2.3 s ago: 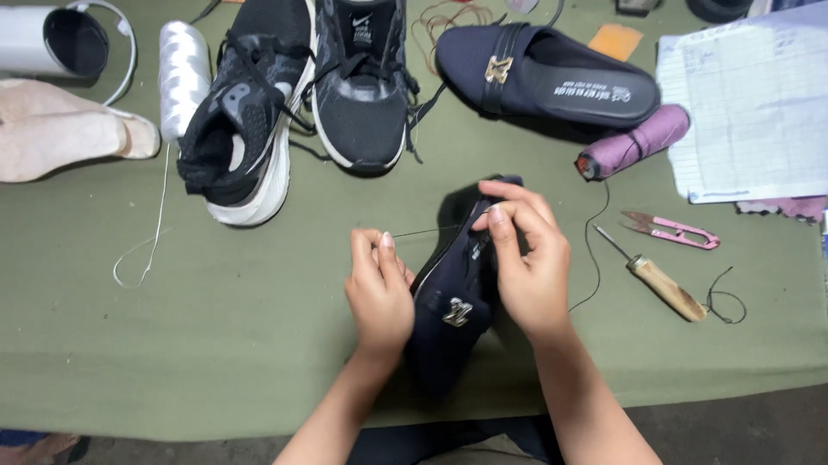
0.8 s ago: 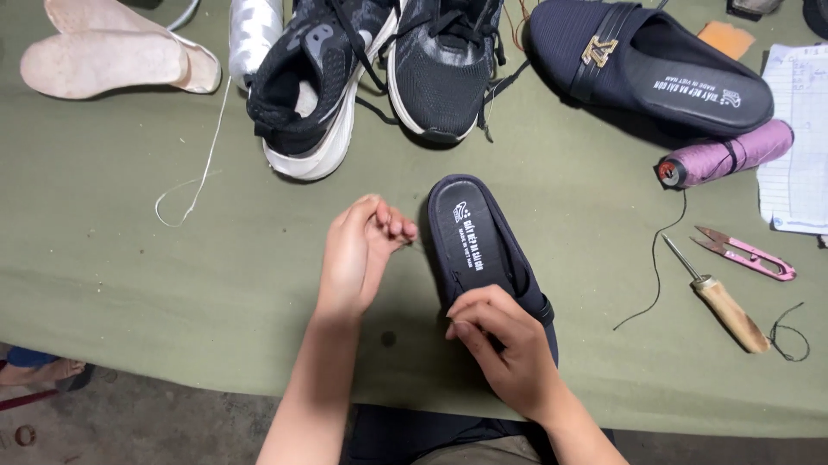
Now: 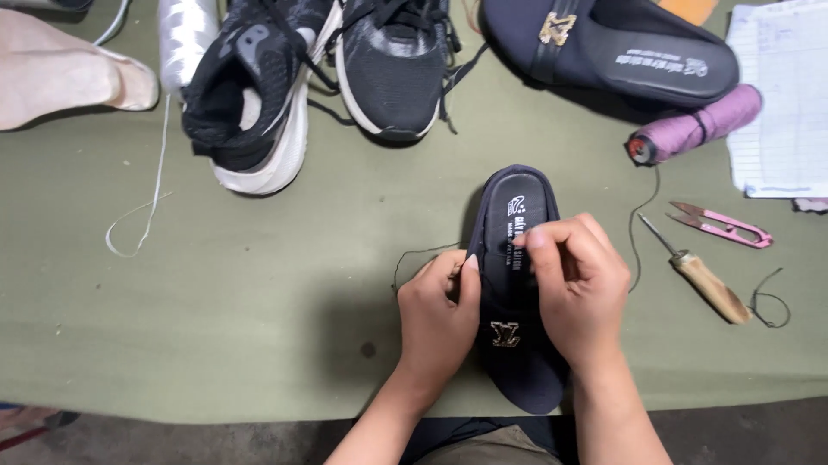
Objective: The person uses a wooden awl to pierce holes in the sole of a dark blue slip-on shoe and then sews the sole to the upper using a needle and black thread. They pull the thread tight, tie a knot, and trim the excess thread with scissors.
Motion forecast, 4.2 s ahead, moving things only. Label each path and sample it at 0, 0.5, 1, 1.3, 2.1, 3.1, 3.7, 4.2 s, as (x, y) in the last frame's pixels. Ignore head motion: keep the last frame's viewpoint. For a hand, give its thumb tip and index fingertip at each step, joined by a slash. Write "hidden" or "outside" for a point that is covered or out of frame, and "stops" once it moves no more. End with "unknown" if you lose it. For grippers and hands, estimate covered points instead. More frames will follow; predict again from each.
dark blue slip-on shoe with gold buckle: (514, 287) (525, 288) (526, 291) (524, 290) (520, 285) (539, 301) (574, 299) (575, 298)
long black sewing thread: (427, 251) (436, 254) (453, 217) (457, 233) (494, 271) (485, 251) (500, 249) (523, 229)
left hand: (468, 264)/(476, 273) (475, 267)/(482, 278) (468, 246)/(476, 238) (466, 270)/(472, 267) (449, 249)/(446, 265) (508, 288)/(507, 279) (462, 254)/(471, 263) (483, 189)/(495, 203)
right hand: (538, 229)/(525, 248) (524, 273)/(526, 277) (563, 259)/(563, 261) (564, 273)/(563, 262) (513, 282)/(529, 278) (598, 273)/(558, 285) (658, 232)/(611, 246) (616, 241)/(608, 233)

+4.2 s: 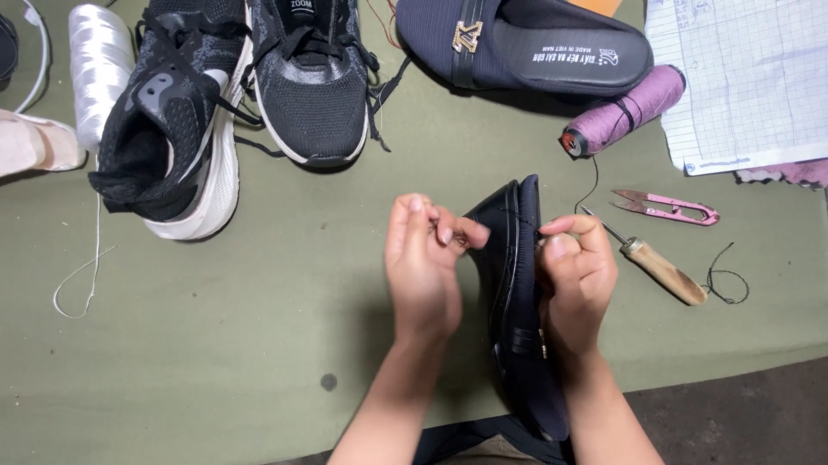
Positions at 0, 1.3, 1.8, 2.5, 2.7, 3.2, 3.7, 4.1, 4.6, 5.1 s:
dark blue slip-on shoe with gold buckle: (520, 304) (488, 300) (478, 317) (460, 310) (465, 315) (469, 317) (478, 317) (489, 315) (504, 320) (511, 324)
long black sewing thread: (462, 240) (430, 216) (395, 222) (400, 225) (401, 228) (398, 226) (396, 229) (397, 230) (412, 240) (414, 240)
left hand: (416, 205)/(429, 218) (401, 163)/(412, 178) (434, 292)/(426, 268) (421, 295)/(402, 280) (426, 296)/(401, 280) (435, 295)/(414, 281) (434, 296)/(418, 282) (442, 293)/(425, 282) (457, 295)/(447, 284) (451, 285)/(467, 255)
right hand: (555, 240)/(549, 232) (460, 285)/(499, 247) (497, 262)/(482, 261) (444, 274)/(446, 282) (475, 269)/(469, 271) (456, 271)/(459, 274) (480, 241)/(477, 246) (540, 296)/(537, 308) (558, 326)/(561, 343) (570, 303)/(562, 310)

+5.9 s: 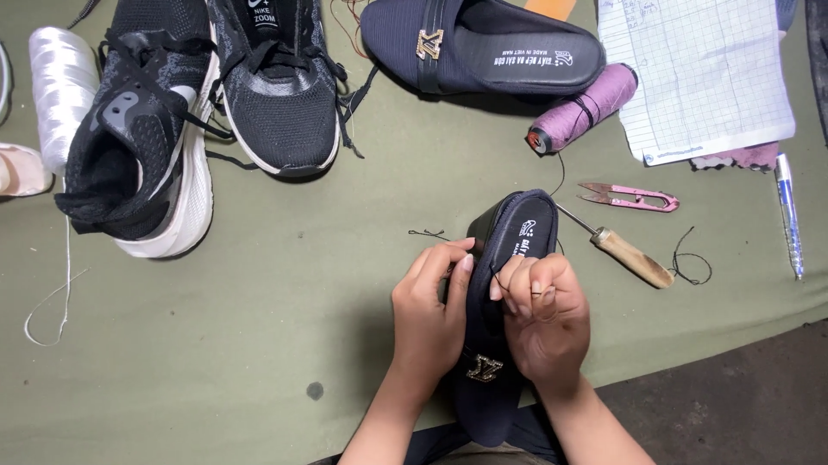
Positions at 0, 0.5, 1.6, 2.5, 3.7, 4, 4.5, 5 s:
dark blue slip-on shoe with gold buckle: (494, 316) (493, 314) (482, 288) (465, 313) stops
wooden-handled awl: (621, 251) (621, 251) (621, 251) (621, 251) (627, 253) (623, 251) (626, 246) (648, 198)
long black sewing thread: (433, 235) (437, 234) (434, 268) (387, 252) (368, 249) (370, 248) (365, 248) (353, 248)
left hand: (462, 259)/(470, 269) (454, 257)/(466, 262) (410, 198)/(415, 240) (335, 209)/(328, 212) (403, 301)/(414, 298) (410, 284)/(419, 289) (406, 281)/(414, 294) (404, 268)/(414, 279)
right hand: (547, 291)/(535, 302) (555, 285)/(542, 291) (471, 330)/(465, 334) (536, 296)/(526, 293) (605, 259)/(635, 231) (628, 266)/(636, 253) (620, 258)/(630, 247) (624, 211)/(635, 197)

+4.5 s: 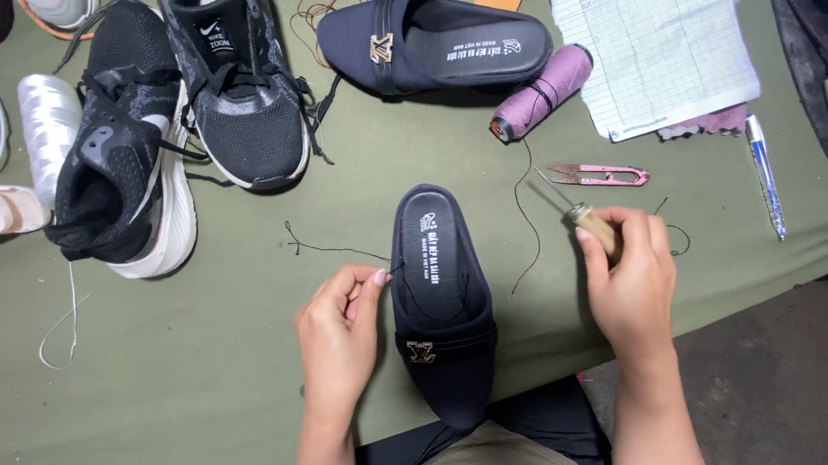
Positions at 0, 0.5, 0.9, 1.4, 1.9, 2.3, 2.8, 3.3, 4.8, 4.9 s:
wooden-handled awl: (589, 222) (607, 174) stops
pink thread snips: (600, 176) (587, 178) (588, 170) (546, 244) (409, 297) (411, 294) (430, 287) (423, 295) (432, 287) (429, 286)
long black sewing thread: (339, 249) (325, 250) (319, 254) (315, 254) (331, 251) (333, 251) (325, 254) (314, 259) (325, 254) (326, 255)
left hand: (375, 277)/(385, 289) (371, 264)/(383, 274) (382, 279)/(386, 286) (366, 275)/(371, 282) (360, 276)/(372, 283) (366, 277)/(375, 284) (364, 283)/(371, 290) (365, 285)/(367, 291) (363, 286)/(373, 293) (364, 288)/(375, 294)
right hand: (589, 235)/(599, 223) (591, 188)/(600, 173) (597, 181)/(602, 174) (536, 248)/(533, 217) (387, 307)/(418, 306) (395, 304)/(403, 299) (419, 295)/(426, 296) (410, 301)/(429, 301) (413, 292)/(416, 277) (411, 300)/(415, 284)

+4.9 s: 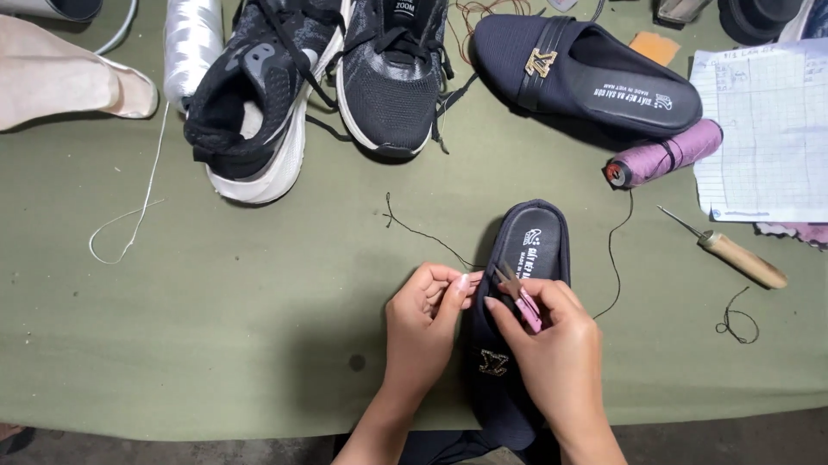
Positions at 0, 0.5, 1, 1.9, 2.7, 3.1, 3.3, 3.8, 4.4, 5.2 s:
dark blue slip-on shoe with gold buckle: (512, 323) (512, 323) (512, 323) (512, 323) (520, 321) (492, 280) (483, 295) (471, 308) (461, 303) (510, 298)
pink thread snips: (521, 298) (554, 282) (654, 277) (599, 296) (681, 276) stops
long black sewing thread: (430, 236) (431, 234) (434, 233) (434, 233) (442, 234) (447, 236) (460, 239) (486, 245) (534, 224) (598, 222)
short black thread piece: hidden hidden (510, 263) (409, 263) (102, 361) stops
left hand: (462, 280)/(468, 289) (465, 280)/(469, 286) (459, 274)/(461, 285) (407, 255)/(416, 264) (512, 317)/(481, 291) (483, 298)/(493, 278) (501, 309)/(513, 298) (509, 327)/(516, 316) (516, 307)/(512, 325) (515, 277)/(505, 273)
right hand: (494, 306)/(502, 292) (523, 282)/(528, 290) (660, 266)/(649, 302) (578, 284)/(583, 286) (522, 278)/(518, 253) (550, 294)/(555, 301) (585, 303)/(588, 305) (527, 281)/(528, 287) (541, 242)/(541, 249) (620, 264)/(617, 255)

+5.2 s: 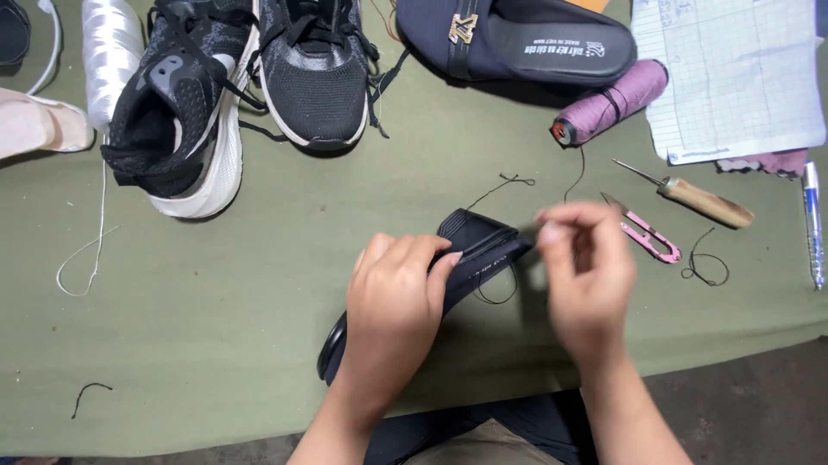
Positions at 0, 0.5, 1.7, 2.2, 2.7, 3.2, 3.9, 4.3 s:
dark blue slip-on shoe with gold buckle: (446, 278) (420, 268) (440, 292) (422, 272) (407, 263) (409, 215) (416, 223) (376, 229)
long black sewing thread: (489, 192) (485, 197) (431, 214) stops
left hand: (452, 256)/(445, 252) (424, 209)/(415, 214) (446, 341)/(399, 279) (352, 329)/(375, 289) (326, 345)/(358, 289) (379, 257)/(352, 233) (417, 315)/(373, 211) (363, 278)/(342, 210)
right hand: (554, 228)/(550, 220) (472, 263)/(472, 271) (541, 266)/(548, 262) (494, 276)/(511, 225) (487, 232)/(507, 191) (488, 170)/(488, 182) (469, 153)/(480, 137) (448, 128)/(444, 100)

